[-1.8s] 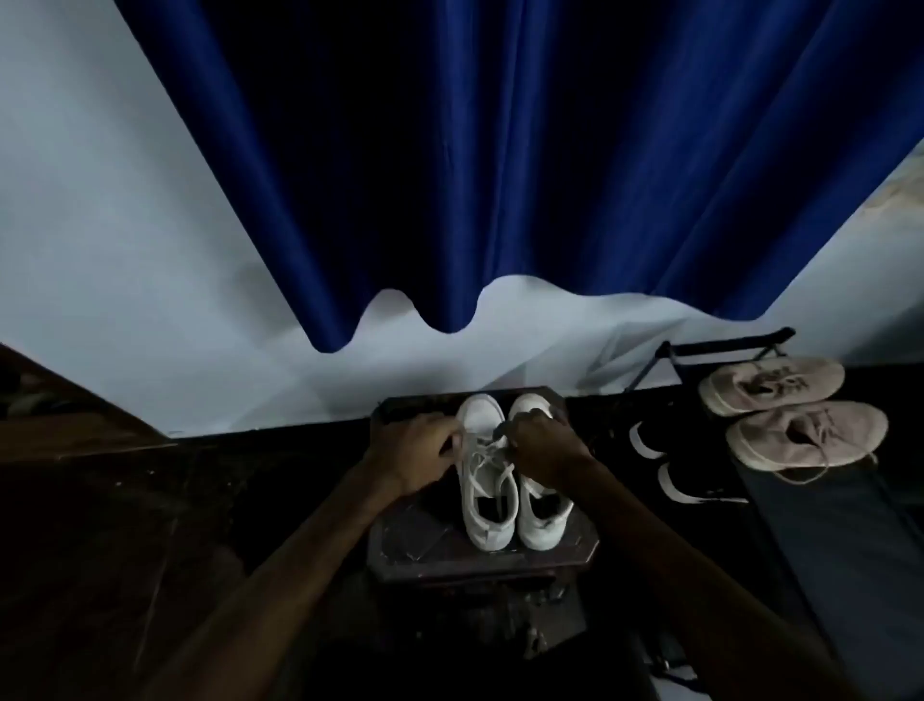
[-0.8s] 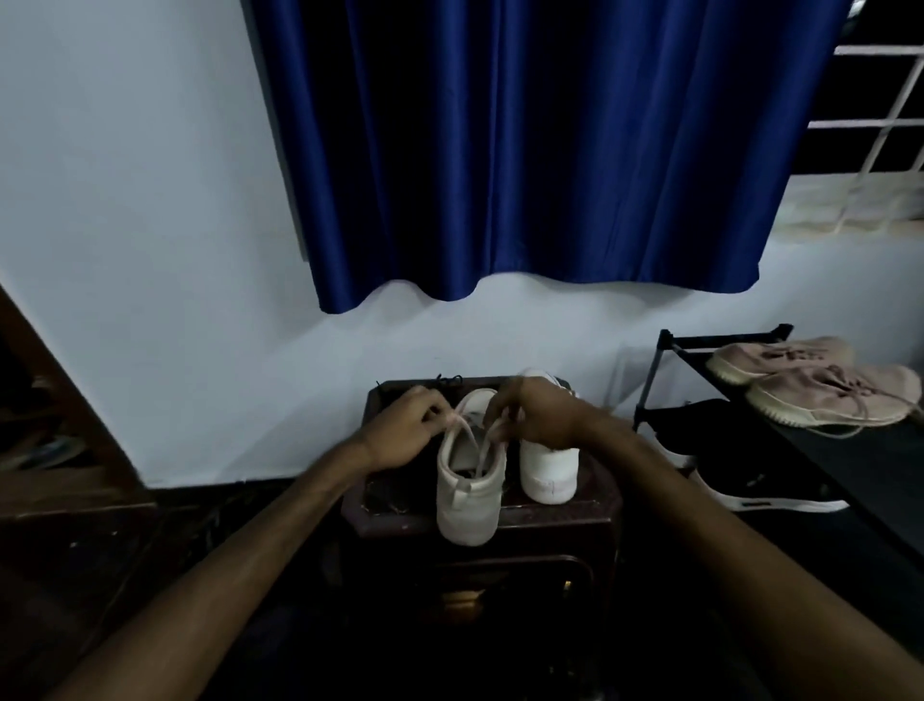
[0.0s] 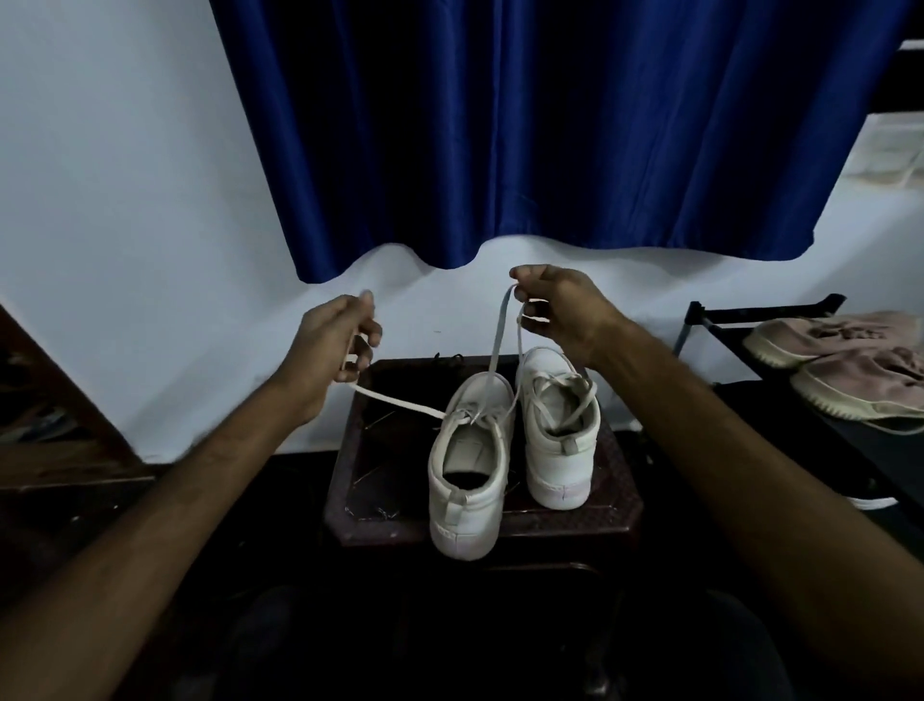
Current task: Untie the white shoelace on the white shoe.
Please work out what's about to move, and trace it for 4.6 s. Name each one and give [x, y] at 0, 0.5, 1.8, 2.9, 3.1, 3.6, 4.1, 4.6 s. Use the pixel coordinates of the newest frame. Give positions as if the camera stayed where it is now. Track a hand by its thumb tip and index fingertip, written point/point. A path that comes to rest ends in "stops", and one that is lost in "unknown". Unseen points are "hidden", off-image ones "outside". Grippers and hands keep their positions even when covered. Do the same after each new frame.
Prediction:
white sneaker: [471, 465] [472, 464] [451, 462] [465, 454] [469, 453] [479, 462] [468, 458] [456, 468]
white shoelace: [465, 405] [483, 406] [472, 418] [426, 407] [457, 406] [494, 411] [435, 406] [481, 424]
left hand: [369, 291]/[373, 320] [453, 445]/[445, 420] [455, 421]/[459, 408] [417, 374]/[414, 378] [456, 396]/[450, 375] [485, 417]/[474, 404] [393, 359]/[381, 358] [462, 428]/[465, 409]
right hand: [520, 277]/[510, 276] [534, 311]/[521, 303] [470, 436]/[491, 421] [477, 432]/[506, 409] [487, 423]/[506, 395] [504, 406]/[483, 404] [490, 403]/[474, 405] [478, 411]/[466, 412]

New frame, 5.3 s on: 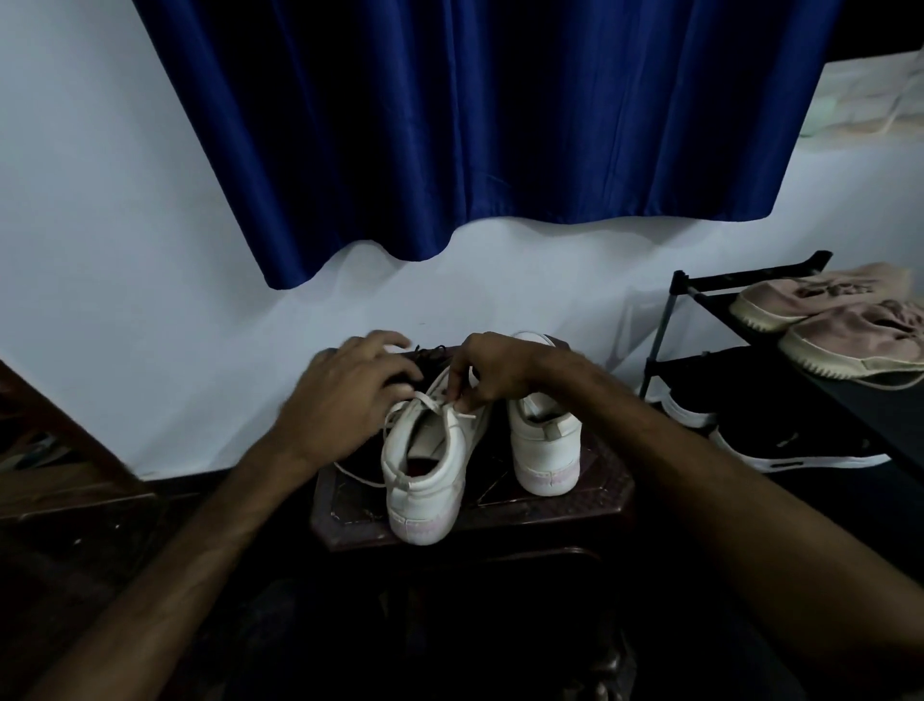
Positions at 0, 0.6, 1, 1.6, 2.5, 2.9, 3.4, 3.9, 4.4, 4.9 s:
white sneaker: [432, 455] [428, 456] [431, 454] [455, 462] [464, 462] [466, 460] [466, 453] [477, 467] stops
white shoelace: [416, 403] [396, 408] [427, 400] [422, 424] [396, 437] [397, 435] [404, 440] [464, 421] [461, 418] [444, 424]
left hand: [410, 389]/[416, 379] [380, 363]/[372, 361] [412, 398]/[389, 406] [448, 441]/[398, 401] [461, 452]/[447, 456] [464, 453]/[448, 457] [477, 448]/[476, 467] [462, 440]/[466, 416] [469, 462]/[451, 416] [469, 462]/[452, 415]
right hand: [455, 409]/[449, 400] [457, 411]/[449, 400] [447, 391]/[452, 395] [440, 404]/[435, 399] [468, 431]/[474, 430] [472, 435]/[473, 424] [467, 430]/[487, 420] [488, 416]/[470, 421] [482, 406]/[478, 411] [471, 430]/[460, 438]

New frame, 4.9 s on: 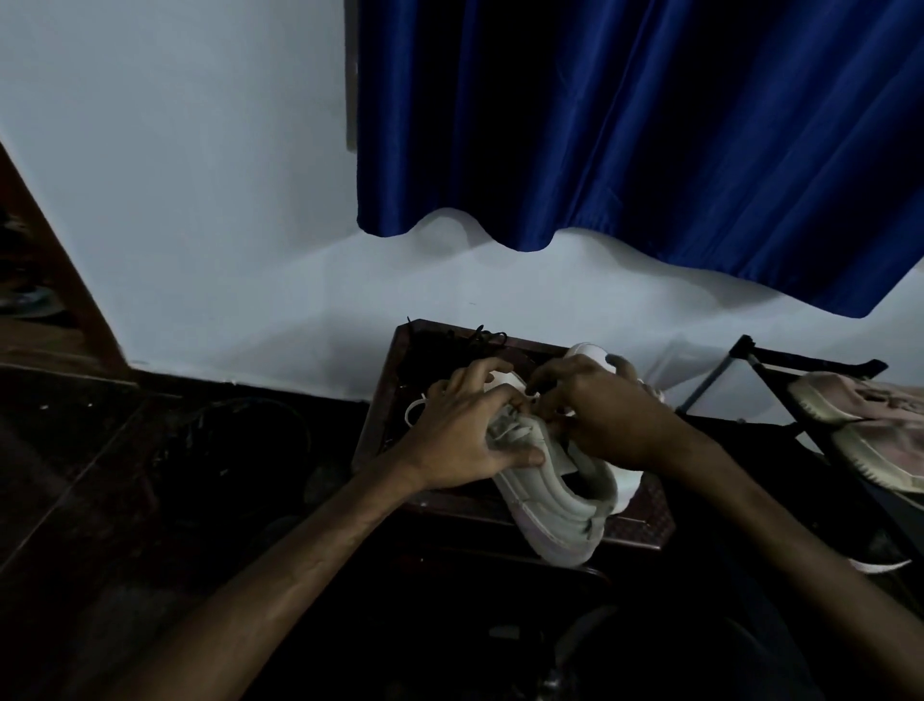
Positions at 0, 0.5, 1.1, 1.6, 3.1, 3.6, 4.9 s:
white sneaker: [549, 474] [548, 472] [538, 464] [520, 472] [482, 455] [480, 454] [501, 418]
white shoelace: [520, 413] [524, 416] [579, 356] [521, 409] [494, 401] [504, 377] [479, 393]
left hand: [545, 460]/[530, 407] [543, 458]/[529, 409] [551, 454]/[520, 426] [529, 431]/[516, 406] [512, 401]/[512, 394] [509, 334]/[508, 321] [519, 446]/[505, 439]
right hand: [549, 429]/[536, 433] [546, 416]/[531, 410] [608, 274]/[597, 280] [525, 421]/[558, 431] [545, 402]/[513, 391] [500, 394]/[501, 397] [494, 386]/[530, 396]

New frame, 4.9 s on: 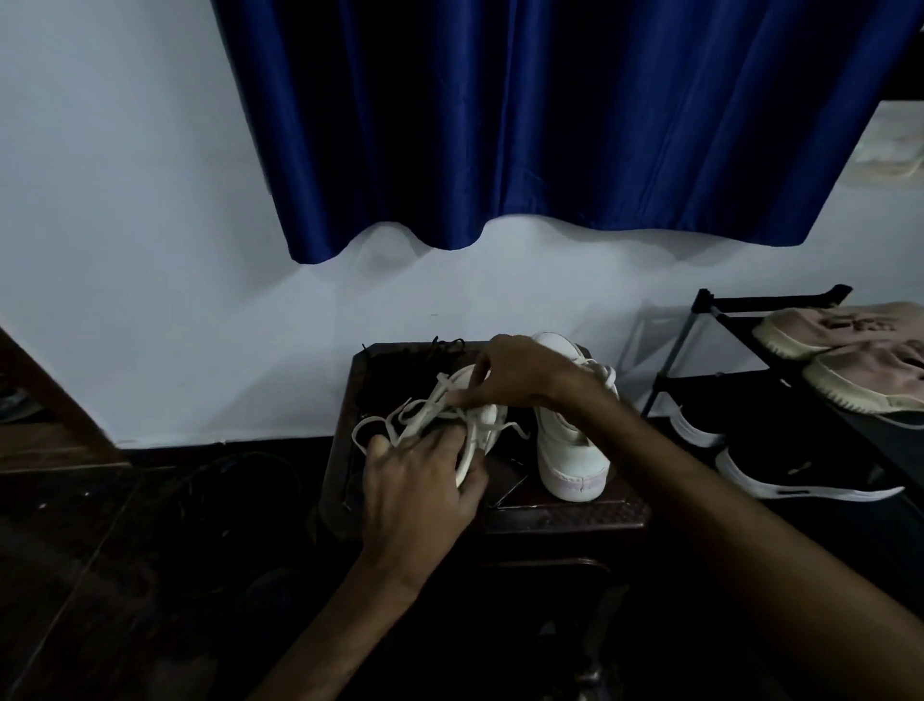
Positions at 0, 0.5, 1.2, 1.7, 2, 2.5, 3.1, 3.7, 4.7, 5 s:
white sneaker: [450, 431] [448, 439] [445, 438] [444, 432] [443, 461] stops
white shoelace: [430, 409] [420, 406] [419, 400] [454, 383] [456, 400] [449, 399] [420, 410] [412, 415] [416, 413] [471, 402]
left hand: [473, 455]/[460, 450] [478, 455]/[462, 447] [476, 461]/[467, 445] [463, 415]/[457, 426] [430, 411]/[420, 417] [412, 453]/[427, 432] [416, 455]/[418, 440] stops
right hand: [440, 399]/[483, 400] [437, 393]/[444, 378] [450, 397]/[454, 380] [465, 314]/[486, 318] [447, 383]/[463, 372] [500, 411]/[493, 409] [439, 416]/[452, 416] [432, 422]/[439, 415] [432, 419]/[443, 414] [524, 370]/[531, 371]

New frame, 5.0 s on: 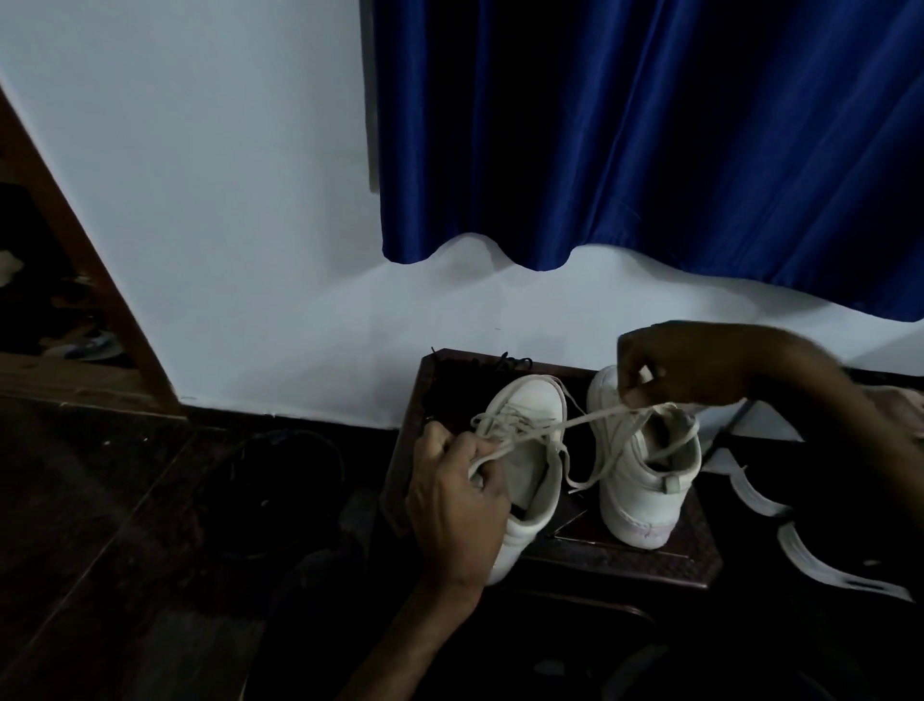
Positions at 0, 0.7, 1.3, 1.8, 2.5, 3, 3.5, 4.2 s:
white sneaker: [518, 474] [520, 473] [515, 478] [511, 475] [486, 462] [505, 447] [495, 455] [508, 453]
white shoelace: [556, 426] [517, 429] [497, 429] [558, 406] [545, 440] [530, 424] [526, 425] [516, 417]
left hand: [492, 462]/[497, 458] [487, 471]/[493, 463] [483, 465]/[492, 455] [480, 460]/[489, 444] [471, 421]/[480, 407] [538, 479]/[529, 449] [539, 500]/[529, 464] [540, 495]/[529, 474]
right hand: [615, 405]/[625, 407] [536, 438]/[547, 431] [516, 423]/[510, 409] [583, 358]/[587, 361] [536, 420]/[513, 422] [523, 385]/[507, 393] [513, 437]/[541, 429] [501, 349]/[512, 351]

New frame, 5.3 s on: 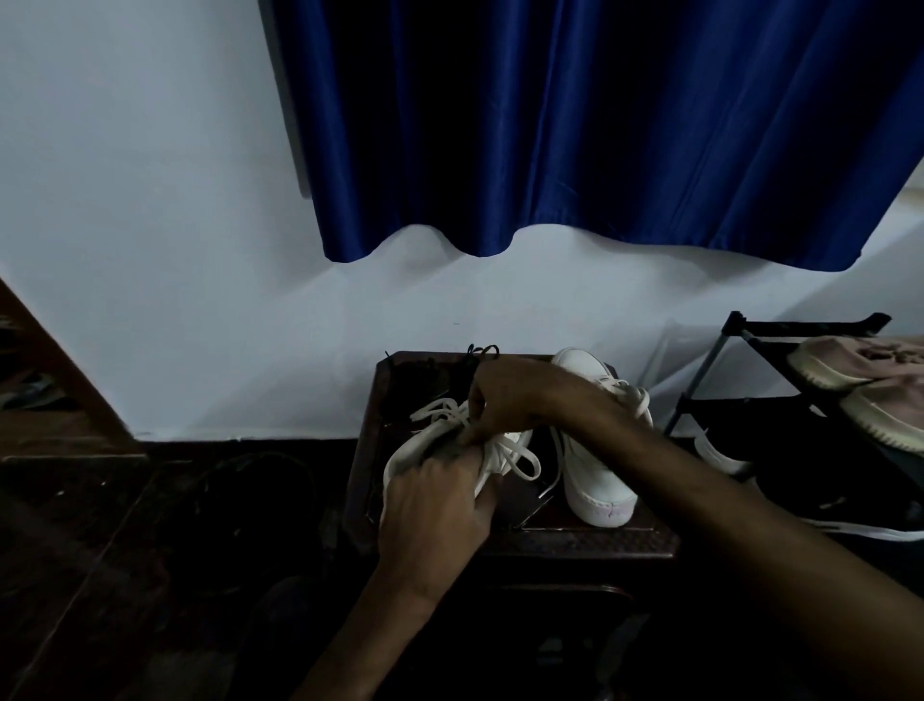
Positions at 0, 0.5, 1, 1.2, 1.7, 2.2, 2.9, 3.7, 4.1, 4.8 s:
white sneaker: [453, 457] [459, 452] [457, 453] [460, 452] [455, 457] [454, 459] [457, 479] [468, 481] stops
white shoelace: [465, 426] [445, 392] [457, 407] [466, 400] [458, 408] [438, 406] [440, 405] [434, 403] [474, 417] [463, 420]
left hand: [493, 482]/[481, 474] [499, 490]/[481, 475] [494, 482]/[483, 464] [497, 492]/[486, 472] [499, 477]/[487, 461] [518, 467]/[488, 462] [412, 457]/[440, 433] [429, 457]/[447, 433] [435, 459]/[447, 435] [439, 454]/[446, 433]
right hand: [455, 440]/[488, 427] [423, 346]/[436, 347] [462, 424]/[473, 403] [426, 334]/[445, 347] [461, 403]/[477, 396] [418, 353]/[436, 363] [462, 435]/[477, 431] [464, 439]/[476, 431] [514, 411]/[515, 406] [477, 429]/[493, 415]

